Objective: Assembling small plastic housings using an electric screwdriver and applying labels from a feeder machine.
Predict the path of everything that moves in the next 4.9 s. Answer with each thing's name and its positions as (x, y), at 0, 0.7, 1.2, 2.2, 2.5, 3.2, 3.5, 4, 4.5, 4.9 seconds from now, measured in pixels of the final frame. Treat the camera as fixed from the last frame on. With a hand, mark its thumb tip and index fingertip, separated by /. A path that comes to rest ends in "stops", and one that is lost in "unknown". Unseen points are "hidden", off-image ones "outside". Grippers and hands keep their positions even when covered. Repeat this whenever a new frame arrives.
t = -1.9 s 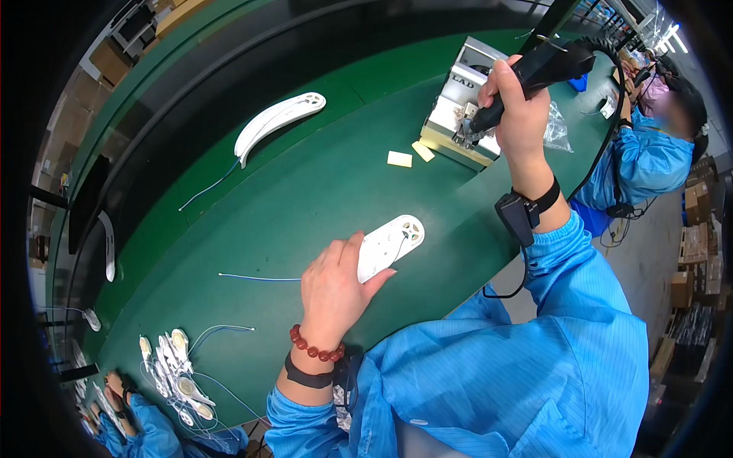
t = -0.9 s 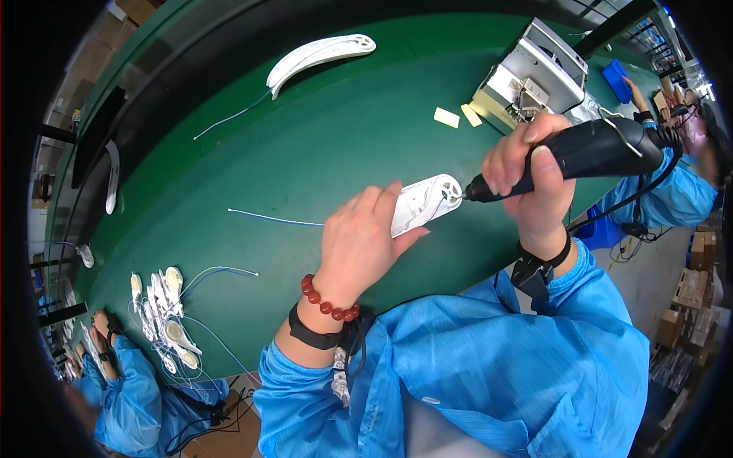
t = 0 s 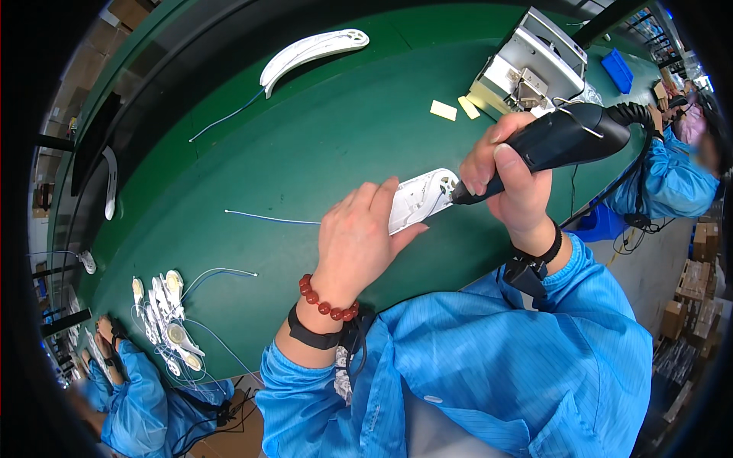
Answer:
black electric screwdriver: (543, 149) (545, 161) (622, 88) (592, 58) (590, 56) (598, 79) (549, 141) (511, 135) (505, 141) (513, 158)
right hand: (492, 149)/(496, 135) (491, 166)/(496, 159) (616, 60)/(610, 62) (567, 38)/(566, 47) (558, 35)/(558, 50) (570, 57)/(567, 65) (506, 136)/(500, 116) (445, 150)/(441, 130) (436, 158)/(439, 139) (424, 181)/(441, 168)

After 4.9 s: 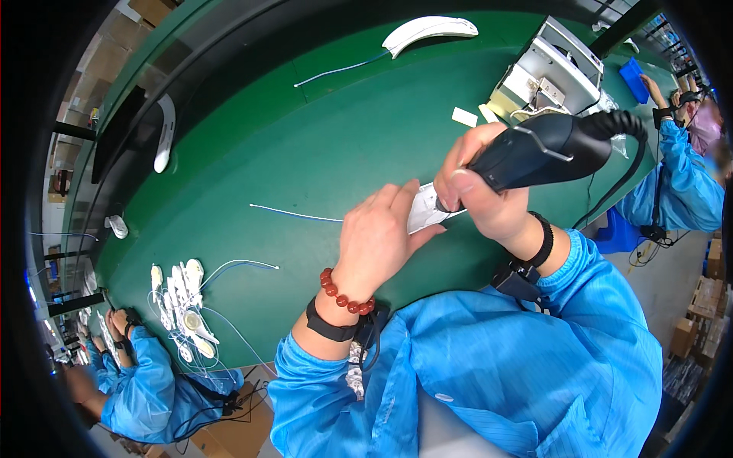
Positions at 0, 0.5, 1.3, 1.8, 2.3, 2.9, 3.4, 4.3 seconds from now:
black electric screwdriver: (525, 158) (512, 93) (490, 14) (460, 20) (549, 16) (596, 49) (597, 53) (567, 51)
white curved plastic housing with wire: (416, 212) (418, 204) (403, 213) (403, 213) (403, 213) (343, 108) (358, 39) (396, 29)
white curved plastic housing with wire: (166, 132) (166, 132) (166, 132) (166, 132) (166, 132) (166, 132) (166, 132) (180, 191)
left hand: (431, 231)/(413, 186) (426, 224)/(404, 180) (515, 218)/(462, 169) (508, 209)/(466, 172) (509, 219)/(480, 160) (303, 168)/(281, 125) (343, 58)/(322, 49) (131, 234)/(134, 217)
right hand: (443, 177)/(459, 166) (459, 102)/(458, 103) (432, 12)/(453, 13) (423, 26)/(455, 8) outside (615, 30)/(598, 17) (619, 38)/(599, 22) (595, 20)/(576, 9)

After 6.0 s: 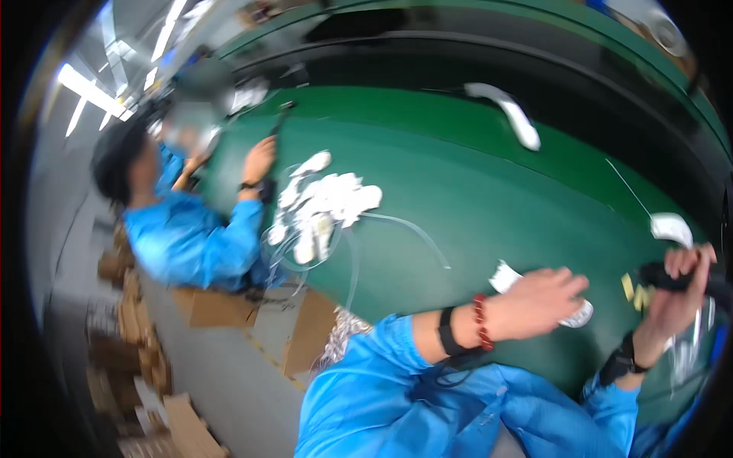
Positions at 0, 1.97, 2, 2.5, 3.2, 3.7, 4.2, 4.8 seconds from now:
black electric screwdriver: (685, 281) (708, 318) (709, 317) (671, 325) (659, 305) (657, 301) (673, 290) (703, 325)
white curved plastic housing with wire: (541, 294) (574, 301) (575, 300) (567, 299) (563, 298) (562, 297) (571, 302) (568, 302)
left hand: (551, 319)/(575, 298) (544, 320)/(572, 279) (545, 321)/(572, 279) (558, 328)/(576, 283) (559, 329)/(575, 283) (559, 325)/(570, 287) (560, 328)/(579, 283) (563, 348)/(592, 312)
right hand: (702, 259)/(699, 251) (707, 293)/(699, 303) (707, 293)/(700, 303) (671, 315)/(675, 296) (646, 288)/(652, 281) (641, 280)/(642, 284) (667, 272)/(663, 269) (711, 310)/(710, 300)

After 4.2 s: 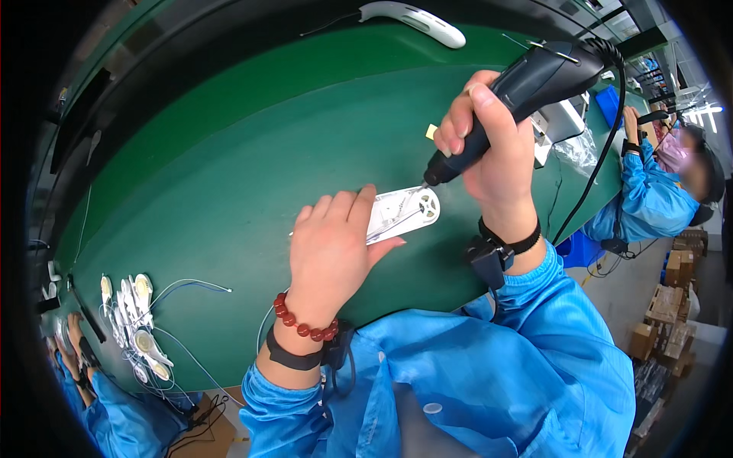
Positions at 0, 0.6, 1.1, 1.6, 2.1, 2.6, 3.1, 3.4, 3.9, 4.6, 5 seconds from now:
black electric screwdriver: (510, 103) (599, 116) (603, 107) (596, 104) (589, 100) (534, 177) (520, 184) (519, 184) (516, 181) (507, 176) (505, 177)
left hand: (395, 245)/(372, 187) (416, 265)/(411, 208) (392, 251)/(375, 195) (389, 250)/(375, 197) (391, 246)/(388, 206) (392, 250)/(389, 233) (392, 249)/(383, 236) (392, 248)/(382, 236) (394, 248)/(385, 235) stops
right hand: (480, 89)/(471, 90) (600, 91)/(586, 82) (586, 81)/(583, 87) (579, 80)/(577, 88) (564, 77)/(561, 91) (491, 176)/(490, 147) (464, 196)/(469, 161) (470, 189)/(471, 159) (488, 186)/(480, 158) (488, 175)/(477, 150) (482, 180)/(472, 154)

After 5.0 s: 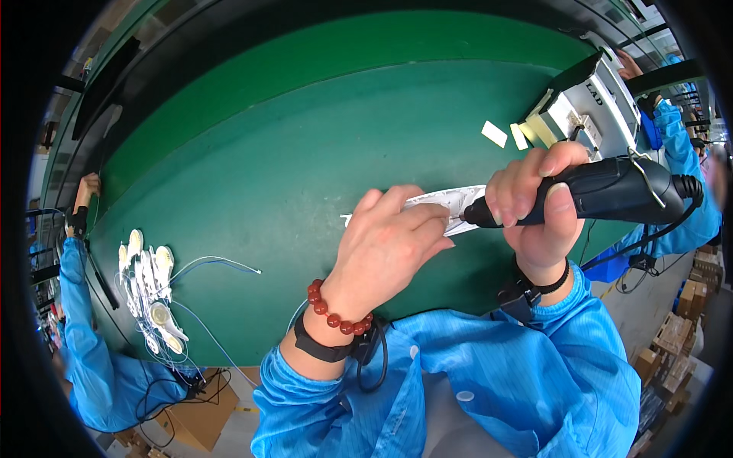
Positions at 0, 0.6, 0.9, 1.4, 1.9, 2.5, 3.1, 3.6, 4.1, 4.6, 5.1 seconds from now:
black electric screwdriver: (578, 194) (576, 220) (577, 215) (638, 220) (667, 159) (656, 146) (659, 147) (657, 137) (621, 240) (603, 218) (593, 225)
white curved plastic housing with wire: (429, 212) (427, 211) (426, 211) (447, 206) (454, 206) (451, 205) (450, 206) (450, 208) (440, 208) (438, 207) (431, 211)
left hand: (443, 245)/(440, 227) (445, 245)/(446, 224) (445, 245)/(452, 210) (437, 244)/(447, 215) (435, 244)/(449, 217) stops
right hand: (559, 193)/(548, 163) (544, 229)/(541, 185) (539, 227)/(537, 182) (589, 216)/(590, 187) (651, 125)/(647, 128) (641, 117)/(638, 119) (644, 118)/(640, 120) (634, 103)/(628, 116) (607, 236)/(600, 197) (575, 217)/(569, 187) (564, 225)/(566, 200)

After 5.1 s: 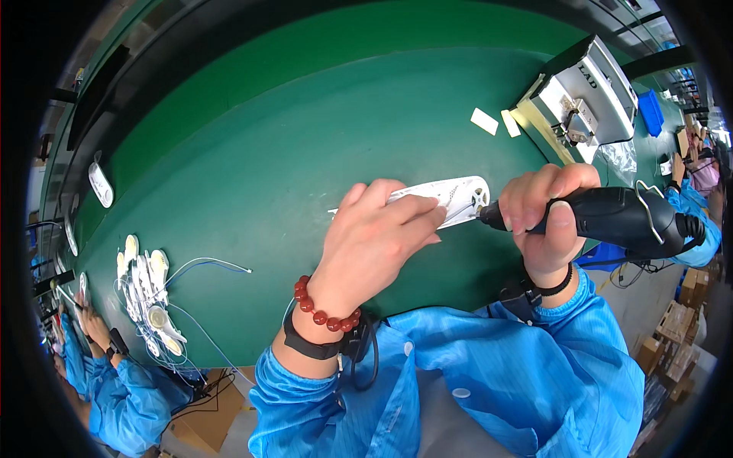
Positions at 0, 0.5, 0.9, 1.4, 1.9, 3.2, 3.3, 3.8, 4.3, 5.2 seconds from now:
black electric screwdriver: (590, 216) (591, 174) (514, 156) (509, 155) (498, 143) (465, 157) (463, 162) (453, 160) (677, 189) (649, 128)
white curved plastic housing with wire: (418, 204) (402, 223) (306, 307) hidden hidden hidden hidden hidden hidden hidden
white curved plastic housing with wire: hidden hidden hidden (80, 125) (80, 125) (84, 157) (60, 224) (336, 228) (385, 226) (383, 223)
left hand: (426, 241)/(440, 214) (436, 230)/(446, 187) (350, 163)/(353, 133) (293, 33)/(303, 14) (242, 84)/(209, 61) (78, 180)/(78, 178) (48, 246)/(48, 234) (387, 218)/(388, 179) (375, 256)/(377, 196) (362, 242)/(383, 194)
right hand: (557, 216)/(560, 189) (596, 156)/(575, 145) (521, 136)/(502, 139) (505, 147)/(483, 142) (488, 136)/(471, 138) (456, 143)/(445, 150) (449, 147)/(440, 154) (428, 160)/(425, 167) (669, 163)/(660, 153) (626, 93)/(620, 99)

